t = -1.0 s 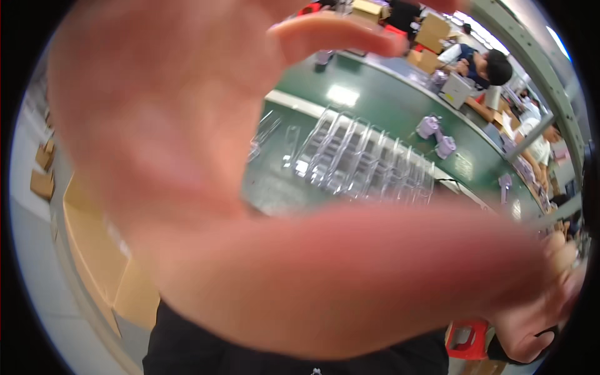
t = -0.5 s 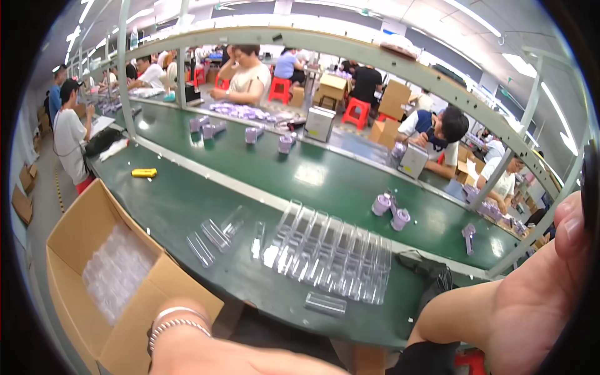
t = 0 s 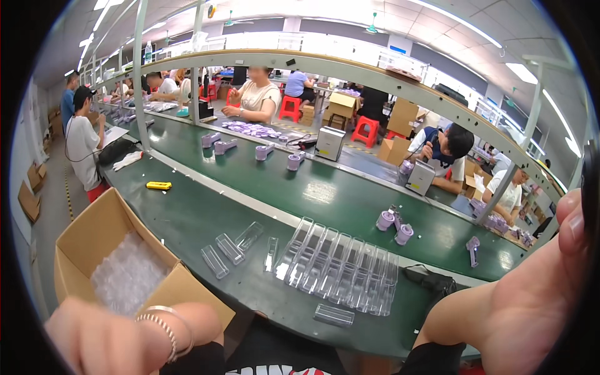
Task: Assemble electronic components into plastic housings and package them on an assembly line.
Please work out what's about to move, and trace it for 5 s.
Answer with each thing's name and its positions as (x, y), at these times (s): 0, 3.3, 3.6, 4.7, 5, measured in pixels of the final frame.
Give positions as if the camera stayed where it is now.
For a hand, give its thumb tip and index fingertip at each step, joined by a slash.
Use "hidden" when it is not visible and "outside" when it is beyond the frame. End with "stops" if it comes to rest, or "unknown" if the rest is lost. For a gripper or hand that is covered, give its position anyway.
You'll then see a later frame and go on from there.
purple handheld fan: (402, 232) (402, 232) (402, 232) (373, 222) (373, 230)
clear plastic cover: (248, 236) (248, 236) (248, 236) (273, 205) (282, 229)

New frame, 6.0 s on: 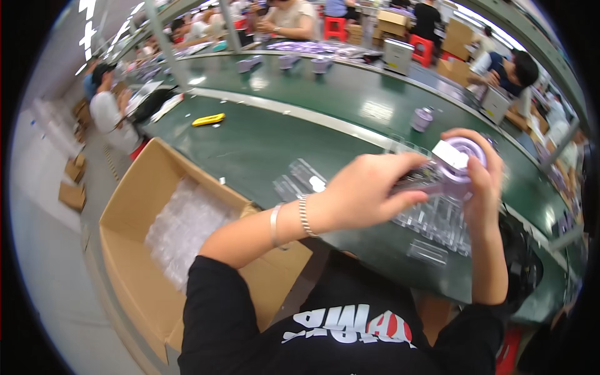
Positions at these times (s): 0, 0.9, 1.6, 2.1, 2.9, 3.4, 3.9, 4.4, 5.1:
purple handheld fan: (442, 171) (418, 181) (424, 185) (429, 195) (437, 198) (443, 263) (391, 286) (370, 309) (394, 296)
clear plastic cover: (414, 178) (398, 182) (403, 185) (412, 197) (416, 199) (451, 258) (384, 285) (368, 309) (393, 293)
left hand: (417, 199)/(422, 162) (402, 211)/(406, 177) (395, 203)/(414, 168) (416, 221)/(407, 193) (431, 212)/(423, 176) (432, 271)/(450, 260) (379, 304)/(390, 270) (379, 321)/(360, 314) (397, 308)/(388, 289)
right hand: (466, 157)/(449, 138) (444, 151)/(423, 153) (450, 185)/(434, 156) (450, 173)/(434, 169) (472, 170)/(439, 167) (485, 232)/(454, 230) (408, 295)/(407, 266) (377, 314)/(373, 296) (404, 303)/(412, 272)

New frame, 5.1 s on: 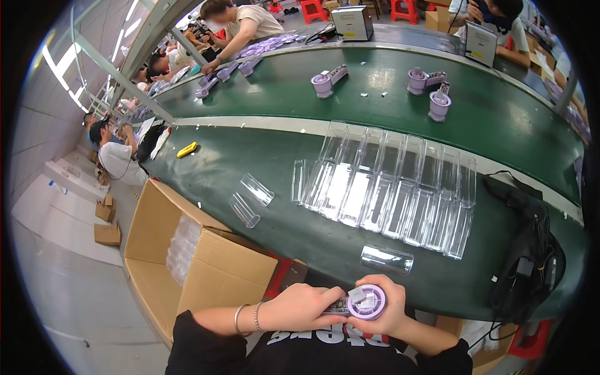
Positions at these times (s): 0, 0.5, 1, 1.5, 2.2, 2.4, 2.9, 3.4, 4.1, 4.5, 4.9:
purple handheld fan: (356, 304) (351, 300) (355, 305) (365, 304) (368, 305) (365, 302) (357, 309) (352, 304) (352, 297) (411, 331) (436, 308)
clear plastic cover: (336, 306) (330, 305) (335, 312) (345, 309) (343, 312) (337, 313) (330, 316) (327, 308) (330, 305) (303, 286) (289, 199)
left hand: (343, 322)/(337, 300) (335, 327)/(339, 298) (338, 330)/(343, 309) (354, 324)/(352, 304) (348, 334)/(346, 308) (341, 338)/(334, 312) (332, 342)/(330, 323) (335, 327)/(331, 315) (336, 327)/(334, 301) (304, 306)/(297, 288) (286, 210)/(279, 191)
right hand: (346, 319)/(360, 283) (346, 316)/(355, 281) (352, 319)/(354, 289) (359, 315)/(365, 287) (363, 325)/(370, 285) (356, 322)/(362, 281) (346, 320)/(349, 290) (341, 308)/(351, 285) (344, 318)/(348, 271) (446, 333)/(460, 263) (444, 315)/(474, 256)

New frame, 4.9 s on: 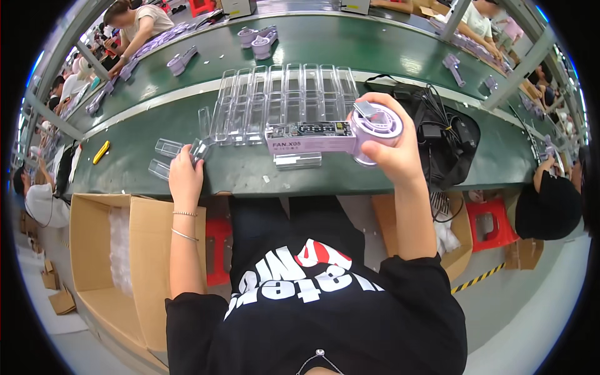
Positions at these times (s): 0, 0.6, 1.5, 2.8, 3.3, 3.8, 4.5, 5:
purple handheld fan: (342, 134) (380, 112) (364, 85) (364, 85) (364, 85) (364, 85) hidden hidden
purple handheld fan: (181, 61) (181, 61) (227, 13) (252, 54) (267, 74) (264, 78) (233, 74) (260, 18)
clear plastic cover: (199, 150) (162, 84) (210, 38) (255, 99) (269, 109) (265, 109) (231, 112) hidden
left hand: (199, 162)/(188, 145) (166, 92)/(159, 87) (205, 40)/(233, 37) (266, 104)/(258, 88) (283, 114)/(274, 110) (275, 108)/(265, 115) (195, 100)/(195, 105) (166, 170)/(145, 162)
right hand: (358, 149)/(359, 103) (380, 123)/(401, 118) (235, 55)/(213, 38) (291, 53)/(280, 52) (278, 65)/(274, 84) (275, 70)/(275, 87) (248, 75)/(248, 76) (258, 43)/(260, 20)

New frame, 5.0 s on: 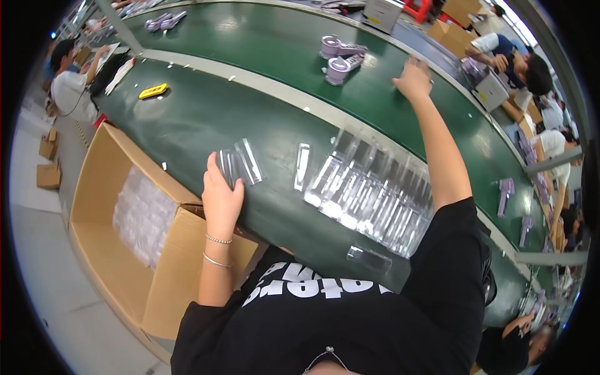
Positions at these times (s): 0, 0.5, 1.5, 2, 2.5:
purple handheld fan: (418, 66) (403, 64) stops
purple handheld fan: (342, 68) (356, 63) (307, 113) (361, 92) (364, 174)
clear plastic cover: (228, 167) (248, 169) (291, 136) (310, 133) (340, 189)
left hand: (237, 177)/(215, 154) (259, 171)/(246, 152) (302, 139)/(291, 122) (311, 145)/(299, 121) (357, 205)/(347, 175)
right hand: (395, 82)/(411, 58) (356, 68)/(356, 51) (303, 105)/(302, 82) (381, 71)/(396, 66) (381, 149)/(360, 152)

